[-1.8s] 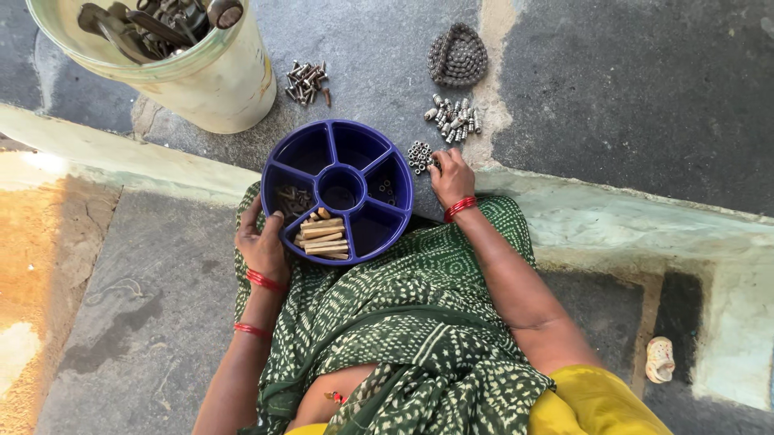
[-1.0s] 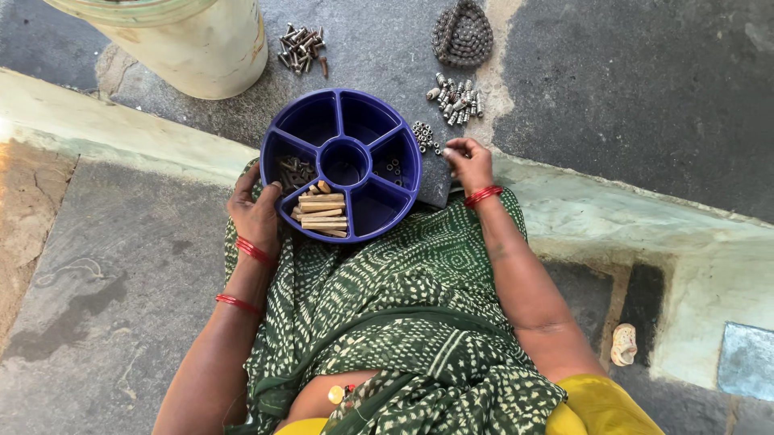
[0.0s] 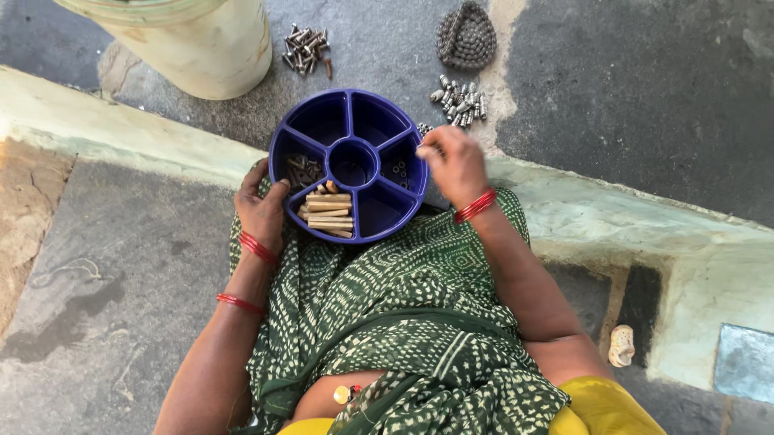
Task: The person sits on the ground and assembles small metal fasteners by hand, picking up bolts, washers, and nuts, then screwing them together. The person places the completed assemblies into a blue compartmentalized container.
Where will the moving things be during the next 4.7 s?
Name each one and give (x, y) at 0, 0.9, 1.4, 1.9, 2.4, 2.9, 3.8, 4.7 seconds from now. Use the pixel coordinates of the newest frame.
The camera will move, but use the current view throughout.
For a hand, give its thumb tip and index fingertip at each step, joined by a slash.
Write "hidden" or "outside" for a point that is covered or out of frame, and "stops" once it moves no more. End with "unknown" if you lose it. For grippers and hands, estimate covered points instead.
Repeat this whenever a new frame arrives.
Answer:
small metal nut: hidden hidden hidden hidden hidden (435, 152) (419, 157) hidden
right hand: (423, 145)/(429, 141) (441, 153)/(442, 141) (438, 156)/(440, 150) (450, 145)/(449, 139) (442, 146)/(440, 141) (430, 156)/(439, 148) (426, 141)/(429, 136) (413, 154)/(406, 136)

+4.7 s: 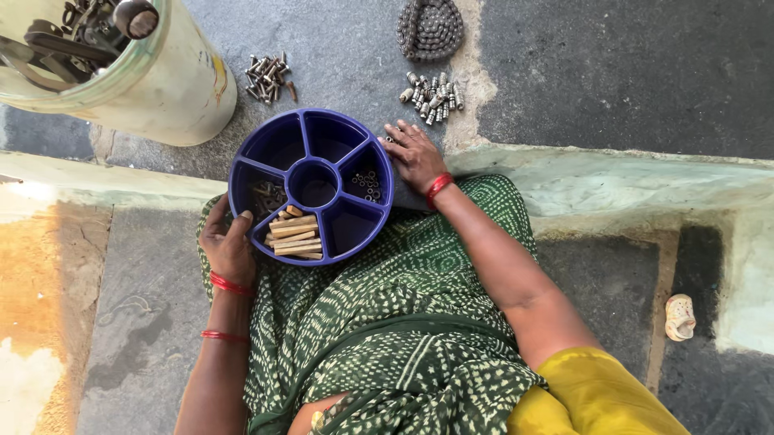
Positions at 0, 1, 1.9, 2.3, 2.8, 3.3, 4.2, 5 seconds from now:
blue round compartment container: (312, 186) (318, 181) (318, 180) (318, 181) (315, 184) (317, 185) (320, 170) (326, 182)
left hand: (246, 215)/(234, 192) (253, 208)/(242, 184) (253, 208)/(240, 183) (252, 208)/(241, 184) (250, 211)/(237, 186) (251, 210)/(239, 187) (268, 192)/(249, 164) (250, 174)/(261, 141)
right hand: (387, 156)/(377, 139) (408, 173)/(414, 159) (416, 173)/(423, 167) (417, 177)/(423, 170) (417, 174)/(422, 169) (414, 157)/(409, 152) (407, 168)/(399, 160) (408, 174)/(406, 170)

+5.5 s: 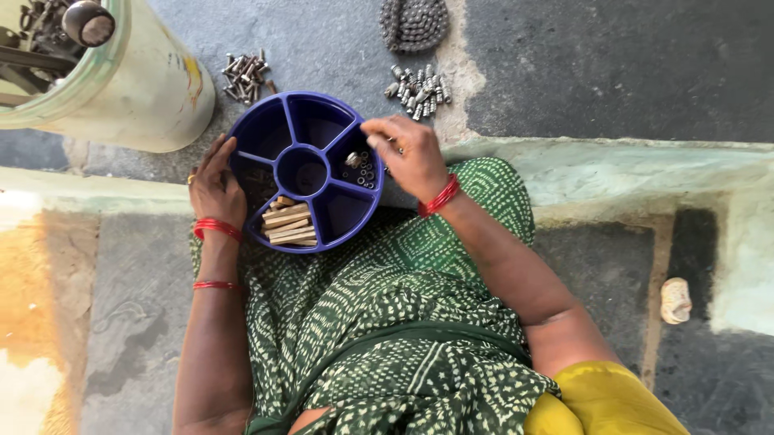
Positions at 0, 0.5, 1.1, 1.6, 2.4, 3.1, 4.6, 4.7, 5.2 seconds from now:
left hand: (224, 172)/(234, 140) (220, 179)/(210, 161) (230, 175)/(221, 158) stops
right hand: (375, 141)/(370, 131) (389, 158)/(391, 157) (392, 155)/(396, 150) (409, 155)/(412, 134) (403, 162)/(403, 153) (407, 154)/(413, 152) (404, 156)/(388, 148) (402, 157)/(388, 151) (401, 152)/(400, 145)

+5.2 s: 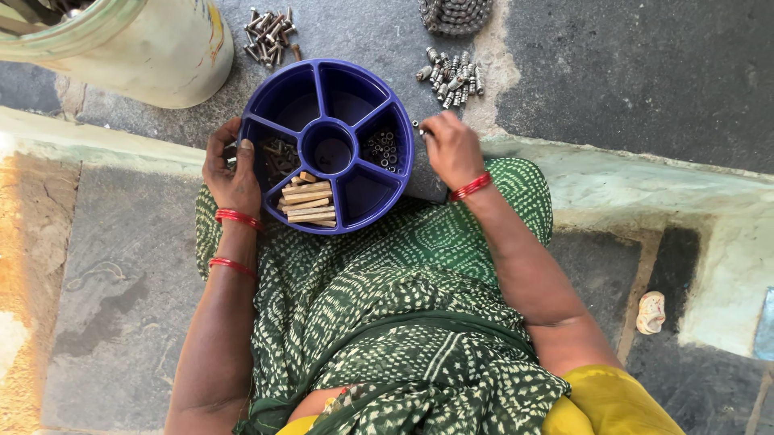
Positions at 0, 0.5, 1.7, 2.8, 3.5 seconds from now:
blue round compartment container: (327, 146) (327, 147) (328, 145) (362, 132) (430, 137)
small metal nut: (424, 133) (443, 115) hidden hidden hidden
left hand: (246, 142)/(238, 123) (248, 142)/(240, 125) (250, 141)/(243, 124) (304, 168)/(278, 149) (353, 189)/(360, 181)
right hand: (423, 136)/(422, 128) (443, 117)/(437, 107) (422, 117)/(426, 115) (452, 149)/(442, 139) (495, 149)/(497, 136)

